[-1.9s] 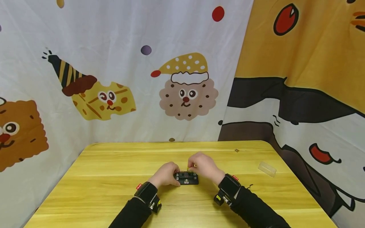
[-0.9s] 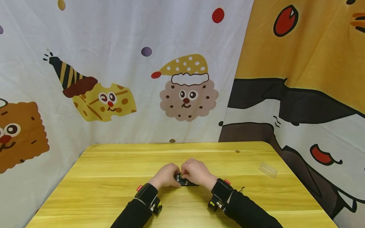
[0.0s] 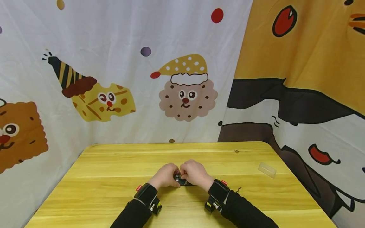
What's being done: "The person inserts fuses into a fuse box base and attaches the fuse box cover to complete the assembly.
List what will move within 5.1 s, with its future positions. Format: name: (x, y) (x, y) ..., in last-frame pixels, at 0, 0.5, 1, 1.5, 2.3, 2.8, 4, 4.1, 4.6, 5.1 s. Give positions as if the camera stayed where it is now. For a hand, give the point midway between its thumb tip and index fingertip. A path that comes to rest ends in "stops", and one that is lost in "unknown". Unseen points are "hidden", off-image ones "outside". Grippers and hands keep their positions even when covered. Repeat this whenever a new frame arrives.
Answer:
right hand: (184, 178) (184, 178) (184, 179) (184, 178) (212, 159) (227, 153) (240, 152) (239, 152) stops

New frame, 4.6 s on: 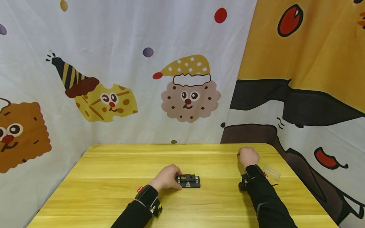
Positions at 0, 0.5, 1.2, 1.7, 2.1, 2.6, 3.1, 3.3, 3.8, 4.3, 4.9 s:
small yellow blade fuse: hidden hidden (230, 156) (220, 156) (213, 159) (206, 163) (196, 169) (193, 172) (192, 176) (191, 177) hidden
right hand: (241, 156) (241, 156) (233, 154) (223, 155) (218, 158) (209, 162) (198, 168) (196, 171) (194, 176) stops

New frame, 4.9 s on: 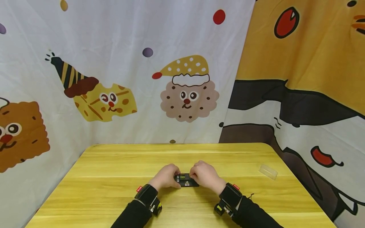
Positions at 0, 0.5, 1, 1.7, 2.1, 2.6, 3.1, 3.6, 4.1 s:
right hand: (193, 177) (193, 178) (194, 178) (194, 178) (193, 179) (193, 178) (202, 172) (229, 166) (248, 164)

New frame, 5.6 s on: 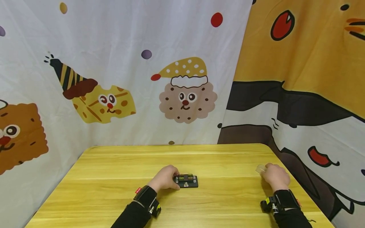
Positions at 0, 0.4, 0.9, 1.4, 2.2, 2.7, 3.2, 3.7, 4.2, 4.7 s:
clear plastic fuse box cover: (264, 170) (255, 168) (242, 167) (230, 167) (208, 168) (196, 170) (188, 172) (186, 175) stops
right hand: (268, 170) (259, 167) (246, 165) (233, 165) (210, 167) (196, 170) (188, 174) (187, 176) stops

